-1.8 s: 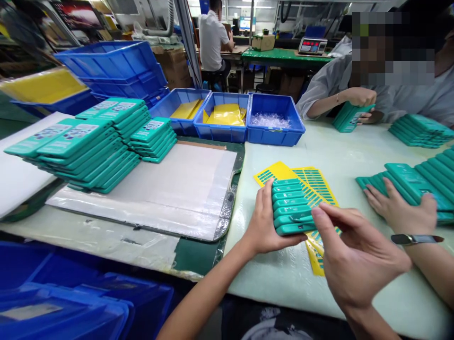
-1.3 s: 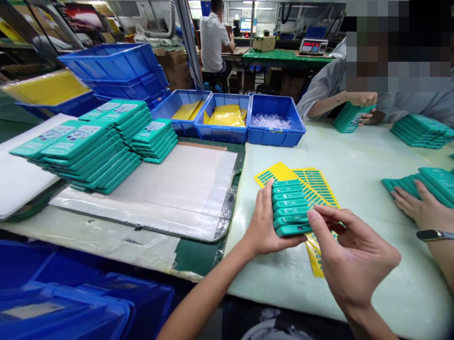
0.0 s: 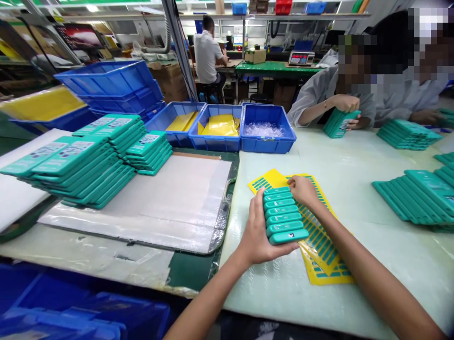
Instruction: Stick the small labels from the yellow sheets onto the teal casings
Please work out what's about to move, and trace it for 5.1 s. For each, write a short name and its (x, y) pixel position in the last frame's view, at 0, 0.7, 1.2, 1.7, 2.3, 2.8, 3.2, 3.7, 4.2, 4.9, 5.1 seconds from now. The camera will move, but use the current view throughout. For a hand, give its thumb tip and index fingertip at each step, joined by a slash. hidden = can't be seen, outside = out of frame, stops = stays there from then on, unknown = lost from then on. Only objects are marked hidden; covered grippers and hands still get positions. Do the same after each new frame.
right hand: (287, 186)/(288, 185) (294, 181)/(295, 182) (297, 229)/(299, 225) (292, 230)/(290, 227) (298, 217)/(296, 204) (280, 226)/(282, 205) (290, 229)/(293, 238) (282, 219)/(290, 230) (280, 219)/(283, 227) (291, 200)/(293, 208) (303, 186)/(303, 191)

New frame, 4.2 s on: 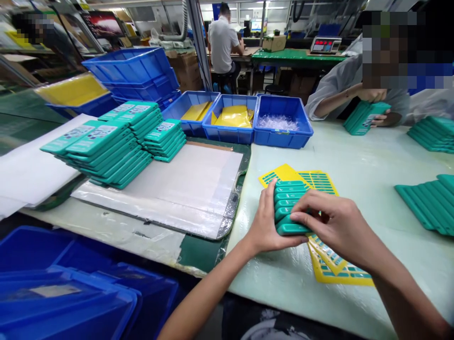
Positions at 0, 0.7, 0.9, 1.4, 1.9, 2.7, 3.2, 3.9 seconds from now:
left hand: (312, 247)/(275, 179) (311, 242)/(273, 180) (312, 244)/(275, 181) (311, 248)/(274, 182) (312, 252)/(274, 182) (313, 249)/(278, 182) (308, 247)/(273, 182) (301, 244)/(263, 182)
right hand: (290, 212)/(292, 219) (303, 194)/(305, 202) (317, 180)/(317, 186) (313, 176)/(313, 182) (316, 173)/(321, 179) (274, 180)/(278, 186) (294, 172)/(293, 176) (287, 109)/(288, 110)

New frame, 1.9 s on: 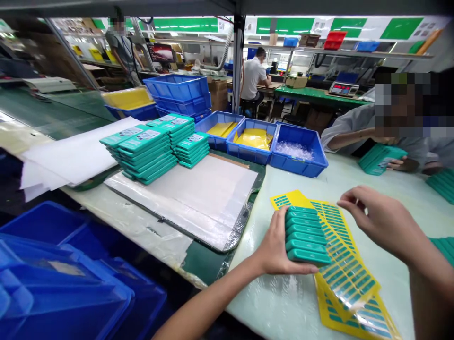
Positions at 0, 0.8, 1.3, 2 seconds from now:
stack of teal casings: (305, 236) (303, 237) (303, 234) (296, 233)
left hand: (321, 283)/(287, 203) (322, 280)/(291, 204) (317, 277)/(287, 203) (310, 273)/(276, 202)
right hand: (330, 202)/(335, 209) (290, 201)/(292, 208) (309, 197)/(308, 201) (306, 139)/(307, 140)

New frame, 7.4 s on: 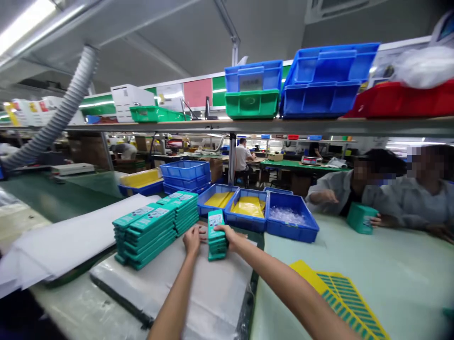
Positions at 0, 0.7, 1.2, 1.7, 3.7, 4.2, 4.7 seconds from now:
stack of teal casings: (229, 245) (316, 318) (314, 319) (312, 316) hidden outside (311, 328)
single teal casing: hidden hidden hidden hidden (148, 218) (265, 260) (302, 284)
left hand: (207, 221)/(203, 222) outside/(302, 283) (312, 300)/(303, 278) (307, 289)/(302, 280) (178, 218)/(171, 217) (260, 255)/(255, 257) (286, 285)/(296, 284)

